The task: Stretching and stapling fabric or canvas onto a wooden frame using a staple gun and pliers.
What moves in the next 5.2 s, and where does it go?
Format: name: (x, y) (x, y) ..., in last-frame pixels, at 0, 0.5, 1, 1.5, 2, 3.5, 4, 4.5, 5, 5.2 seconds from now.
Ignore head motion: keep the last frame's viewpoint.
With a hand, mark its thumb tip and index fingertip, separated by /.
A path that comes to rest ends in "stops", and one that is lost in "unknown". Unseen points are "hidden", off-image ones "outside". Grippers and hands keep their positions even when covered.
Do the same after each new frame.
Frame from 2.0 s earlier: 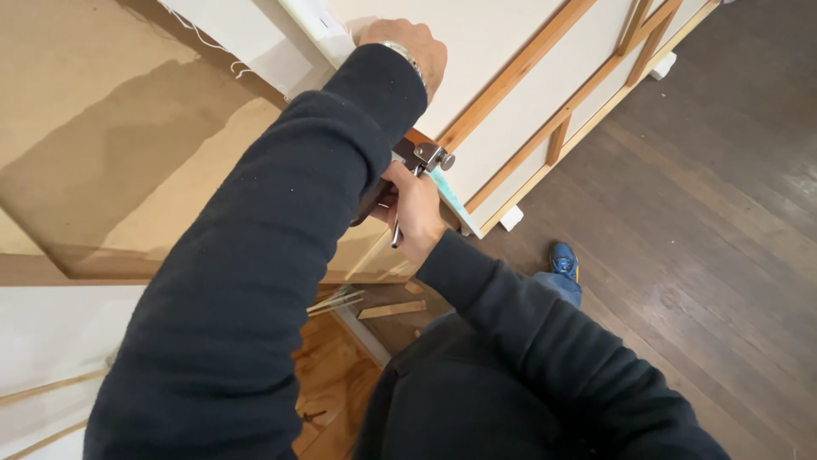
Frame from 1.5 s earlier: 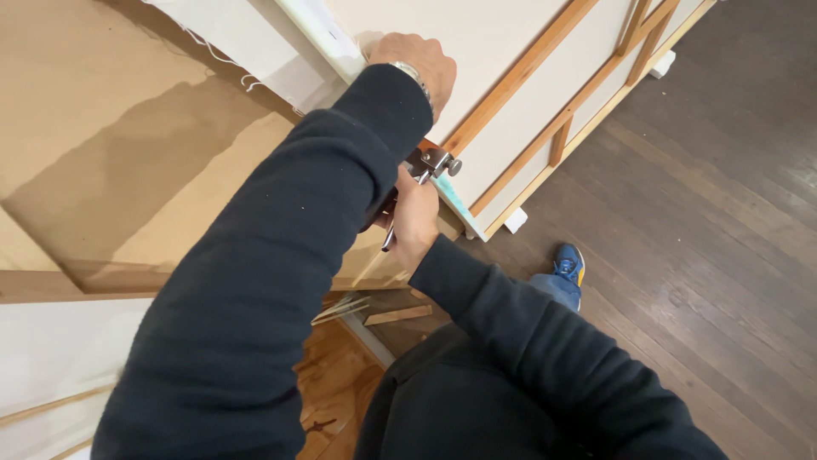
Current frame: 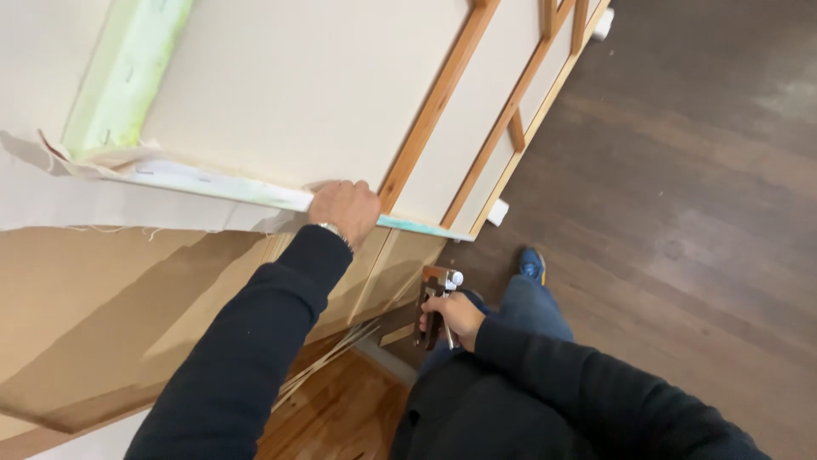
orange and metal staple gun: (433, 299) (405, 299) (396, 256) (391, 242) (396, 238) (417, 315) (404, 287) (406, 282) (405, 281) (420, 310)
left hand: (357, 217)/(358, 211) (375, 206)/(373, 206) (408, 167)/(403, 167) (407, 169)/(401, 168) (411, 169)/(408, 166) (399, 227)/(398, 221) (399, 233)/(392, 232) (403, 232)/(395, 230) (406, 228)/(398, 228) (409, 225)/(405, 223)
right hand: (425, 306)/(421, 312) (398, 303)/(395, 309) (393, 264)/(389, 265) (385, 243)/(380, 246) (382, 237)/(380, 247) (413, 323)/(411, 318) (401, 291)/(396, 294) (401, 287)/(397, 289) (400, 284)/(398, 292) (412, 317)/(409, 326)

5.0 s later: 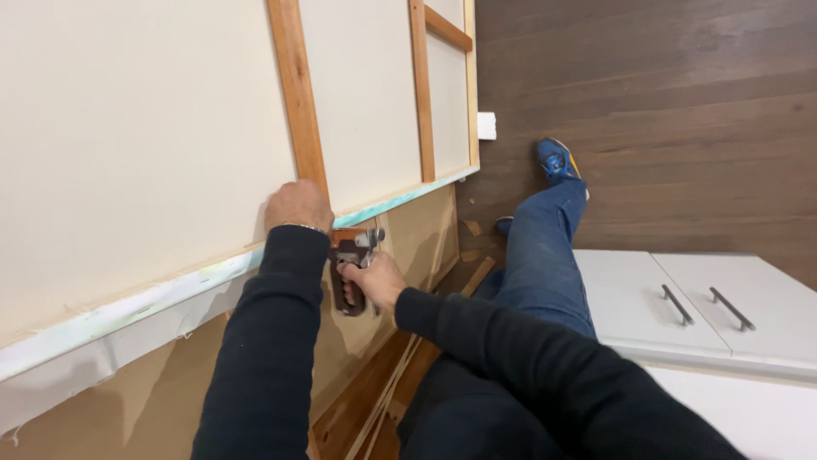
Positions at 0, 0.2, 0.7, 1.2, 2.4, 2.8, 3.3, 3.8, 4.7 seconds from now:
orange and metal staple gun: (351, 261) (391, 274) (407, 273) (373, 273) (372, 264) (423, 276) (422, 271) (413, 269) (395, 256)
left hand: (316, 204)/(310, 207) (317, 200)/(314, 197) (333, 210)/(333, 205) (332, 210)/(330, 208) (342, 209)/(339, 210) (337, 213)/(335, 215) (345, 221)/(345, 223) (351, 226)/(352, 226) (352, 218)/(346, 223)
right hand: (346, 269)/(350, 277) (384, 288)/(387, 297) (403, 284)/(413, 297) (371, 283)/(371, 290) (363, 271)/(367, 282) (416, 290)/(424, 296) (420, 285)/(429, 291) (410, 282)/(417, 287) (387, 263)/(396, 266)

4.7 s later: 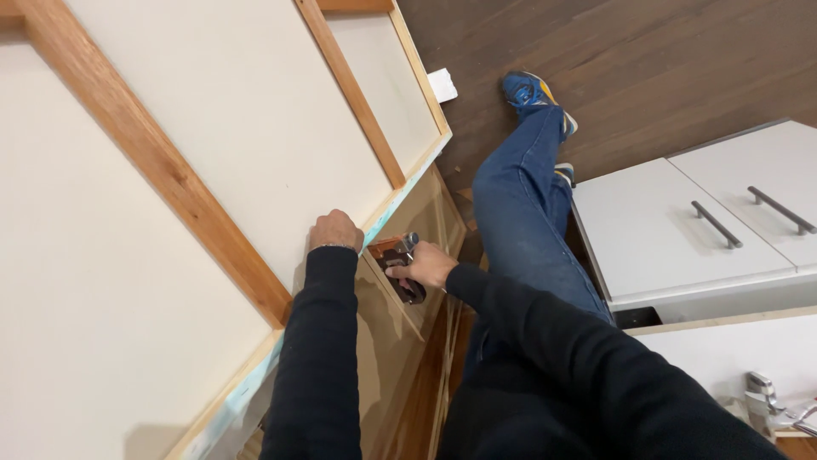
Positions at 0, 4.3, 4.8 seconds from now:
left hand: (349, 230)/(345, 235) outside unknown

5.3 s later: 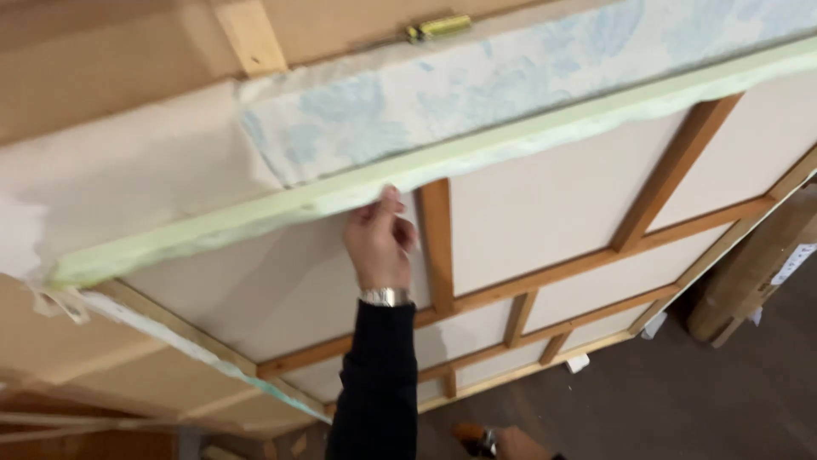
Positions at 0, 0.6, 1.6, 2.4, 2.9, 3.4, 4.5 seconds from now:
orange and metal staple gun: (475, 440) (525, 435) (595, 380) (563, 218) (515, 187) (511, 186) (520, 224)
left hand: (394, 194)/(399, 200) (358, 205)/(366, 219) (515, 141)/(512, 152) (505, 150)/(503, 148) (486, 165)/(486, 156) (487, 162)/(486, 155) (487, 170)/(489, 152)
right hand: outside/(472, 437) (525, 449)/(522, 417) (602, 392)/(594, 379) (547, 236)/(551, 221) (507, 212)/(514, 186) (500, 211)/(510, 186) (504, 236)/(510, 219)

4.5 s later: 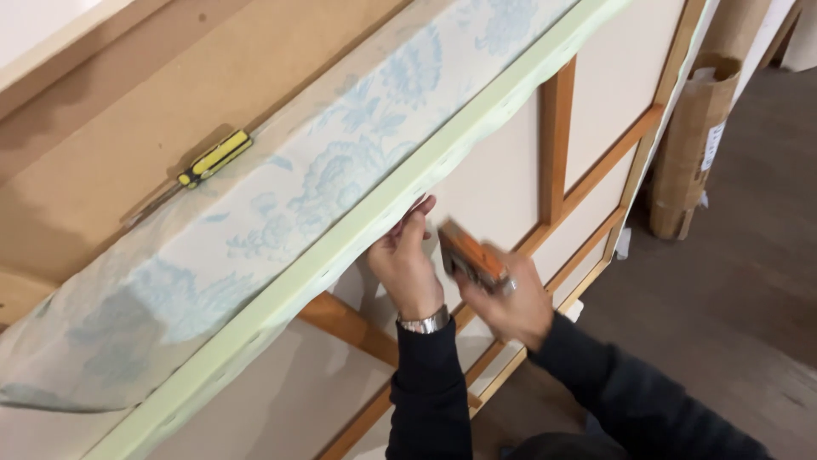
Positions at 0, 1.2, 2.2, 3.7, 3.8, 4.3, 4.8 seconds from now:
orange and metal staple gun: (471, 258) (582, 270) (528, 172) (573, 238) (584, 254) (625, 251) (645, 224)
left hand: (415, 213)/(408, 193) (484, 146)/(492, 152) (464, 165)/(466, 164) (471, 142)/(469, 131) (501, 130)/(490, 119) (562, 70)/(555, 72) (575, 57)/(568, 64)
right hand: (461, 278)/(459, 255) (584, 282)/(574, 272) (530, 202)/(523, 182) (569, 251)/(561, 248) (581, 264)/(586, 271) (627, 257)/(628, 264) (645, 227)/(646, 235)

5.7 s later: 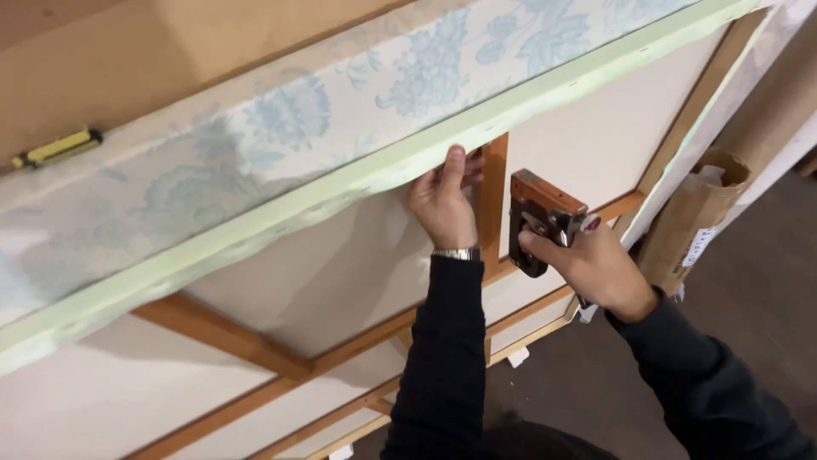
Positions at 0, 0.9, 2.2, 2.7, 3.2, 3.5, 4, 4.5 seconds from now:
orange and metal staple gun: (544, 217) (488, 195) (470, 222) (593, 342) (645, 323) (647, 317) (653, 318) (724, 226)
left hand: (456, 150)/(456, 144) (452, 171)/(442, 157) (422, 179)/(426, 167) (504, 197)/(497, 193) (577, 84)/(565, 83) (553, 72)/(554, 83) (552, 72)/(557, 88) (569, 74)/(561, 82)
right hand: (524, 236)/(526, 213) (486, 223)/(525, 242) (452, 240)/(459, 215) (593, 354)/(588, 343) (651, 334)/(654, 328) (656, 328)/(650, 321) (662, 328)/(661, 327) (727, 240)/(691, 217)

